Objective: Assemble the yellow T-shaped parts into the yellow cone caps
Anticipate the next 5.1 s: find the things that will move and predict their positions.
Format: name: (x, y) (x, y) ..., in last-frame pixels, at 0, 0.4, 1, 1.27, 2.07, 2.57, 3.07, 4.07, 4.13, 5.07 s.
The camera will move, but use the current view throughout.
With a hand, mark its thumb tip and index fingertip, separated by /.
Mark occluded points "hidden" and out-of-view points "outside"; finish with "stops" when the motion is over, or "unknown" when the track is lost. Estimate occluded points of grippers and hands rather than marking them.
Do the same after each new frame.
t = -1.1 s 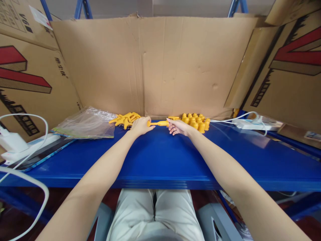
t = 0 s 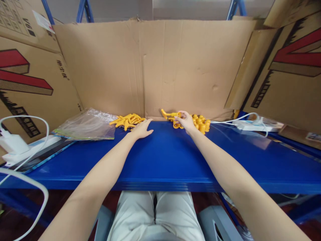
yellow T-shaped part with cone cap: (170, 114) (168, 120) (172, 121) stops
yellow T-shaped corkscrew part: hidden hidden hidden hidden hidden hidden hidden (141, 111) (141, 112) (151, 118)
yellow cone cap: (195, 128) (195, 128) (195, 128) (195, 128) (193, 132) (180, 132) (181, 129) (170, 127) (169, 128) (165, 129)
left hand: (152, 130)/(153, 119) (153, 131)/(154, 123) (153, 132)/(155, 125) (153, 132)/(154, 125) (138, 130)/(137, 125) (136, 132)/(138, 129) unknown
right hand: (174, 117)/(176, 113) (171, 124)/(168, 123) (171, 127)/(170, 123) (171, 126)/(171, 122) (184, 122)/(187, 120) (182, 134)/(177, 133) (179, 133)/(178, 127) (169, 132)/(169, 128) (168, 132)/(167, 129) (164, 133)/(163, 130)

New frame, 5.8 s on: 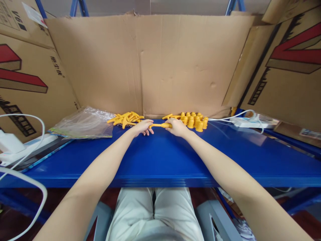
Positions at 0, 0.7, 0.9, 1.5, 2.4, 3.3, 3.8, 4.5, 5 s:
yellow T-shaped corkscrew part: (154, 125) (151, 125) (152, 125) (152, 125) (151, 125) (152, 125) (151, 125) (155, 118) (164, 114)
yellow cone cap: (167, 125) (162, 124) (163, 124) (164, 123) (162, 124) (164, 124) (163, 125) (168, 118) (166, 120)
left hand: (154, 123)/(155, 124) (148, 129)/(150, 125) (149, 129)/(151, 125) (153, 128)/(150, 125) (153, 129)/(149, 127) (155, 129)/(151, 126) (153, 129)/(149, 127) (155, 126)/(152, 112) (153, 129)/(153, 127)
right hand: (166, 128)/(164, 124) (165, 125)/(165, 124) (165, 119)/(169, 128) (167, 117)/(169, 125) (165, 122)/(168, 125) (167, 115)/(169, 126) (166, 121)/(163, 125) (171, 116)/(171, 115) (166, 122)/(163, 120)

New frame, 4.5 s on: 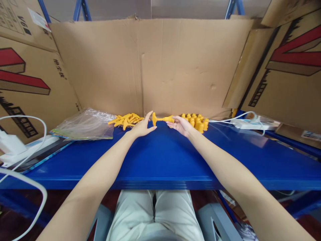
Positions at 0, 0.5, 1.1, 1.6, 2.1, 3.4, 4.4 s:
yellow T-shaped corkscrew part: (156, 119) (164, 115) (163, 118) stops
yellow T-shaped corkscrew part: hidden hidden hidden hidden (141, 123) (143, 124) (149, 125)
yellow cone cap: hidden hidden hidden hidden hidden (188, 132) (171, 127)
left hand: (156, 128)/(152, 114) (153, 131)/(153, 129) (153, 132)/(153, 131) (154, 132)/(153, 132) (154, 132)/(153, 132) (142, 126)/(143, 126) (147, 126)/(147, 127)
right hand: (171, 118)/(171, 117) (167, 124)/(164, 121) (165, 126)/(163, 120) (180, 117)/(179, 117) (187, 118)/(186, 120) (183, 122)/(182, 126) (170, 131)/(170, 129)

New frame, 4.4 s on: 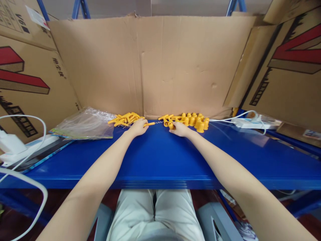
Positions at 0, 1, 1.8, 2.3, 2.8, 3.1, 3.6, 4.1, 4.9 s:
yellow cone cap: (172, 126) (166, 127) (167, 125) (165, 124) stops
left hand: (147, 125)/(147, 126) (153, 130)/(152, 129) (153, 128)/(153, 125) (152, 128)/(151, 125) (153, 128)/(151, 125) stops
right hand: (170, 131)/(170, 128) (167, 131)/(165, 126) (167, 129)/(165, 124) (167, 127)/(168, 124) (168, 124)/(168, 124) (168, 120)/(171, 128) (169, 116)/(169, 127) (167, 122)/(167, 127) (168, 122)/(165, 124)

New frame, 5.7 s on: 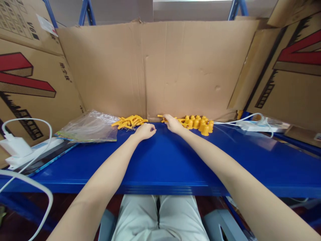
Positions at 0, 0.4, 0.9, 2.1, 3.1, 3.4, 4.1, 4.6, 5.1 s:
yellow T-shaped corkscrew part: hidden hidden hidden hidden (123, 123) (123, 121) (135, 112) (141, 117) (148, 126)
yellow cone cap: (205, 131) (205, 131) (205, 131) (200, 128) (190, 127) (189, 127) (190, 126) (189, 126) (186, 126)
left hand: (155, 130)/(155, 132) (156, 132)/(155, 133) (156, 132)/(156, 133) (156, 133)/(156, 134) (129, 129)/(128, 125) (127, 123)/(127, 121) (137, 113)/(136, 110) (141, 120)/(139, 117) (146, 128)/(147, 124)
right hand: (165, 123)/(161, 118) (162, 128)/(162, 122) (163, 127)/(158, 125) (196, 133)/(199, 134) (186, 130)/(189, 129) (186, 130)/(189, 130) (186, 130)/(189, 130) (186, 131)/(189, 131) (184, 130)/(185, 128)

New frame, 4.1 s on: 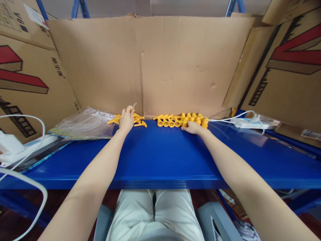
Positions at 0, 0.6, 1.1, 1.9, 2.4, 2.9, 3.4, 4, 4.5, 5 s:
yellow T-shaped corkscrew part: (131, 110) (137, 114) (144, 123) (149, 126) (151, 126) (152, 125) (151, 125) (151, 124) (153, 125) (155, 123)
yellow cone cap: (185, 124) (185, 124) (181, 123) (169, 126) (164, 125) (165, 124) (164, 123) (164, 122) (167, 125) (168, 125)
left hand: (133, 110)/(132, 107) (137, 117)/(136, 114) (143, 126)/(143, 122) (147, 127)/(148, 124) (149, 128)/(149, 126) (151, 128)/(150, 125) (150, 127)/(150, 124) (150, 126)/(150, 124) (152, 128)/(152, 126) (152, 126)/(153, 122)
right hand: (182, 128)/(185, 127) (182, 128)/(185, 128) (180, 128)/(181, 125) (171, 129)/(170, 125) (165, 127)/(163, 120) (166, 122)/(169, 126) (166, 126)/(168, 122) (164, 127)/(165, 119) (164, 129)/(166, 128) (164, 129)/(166, 128)

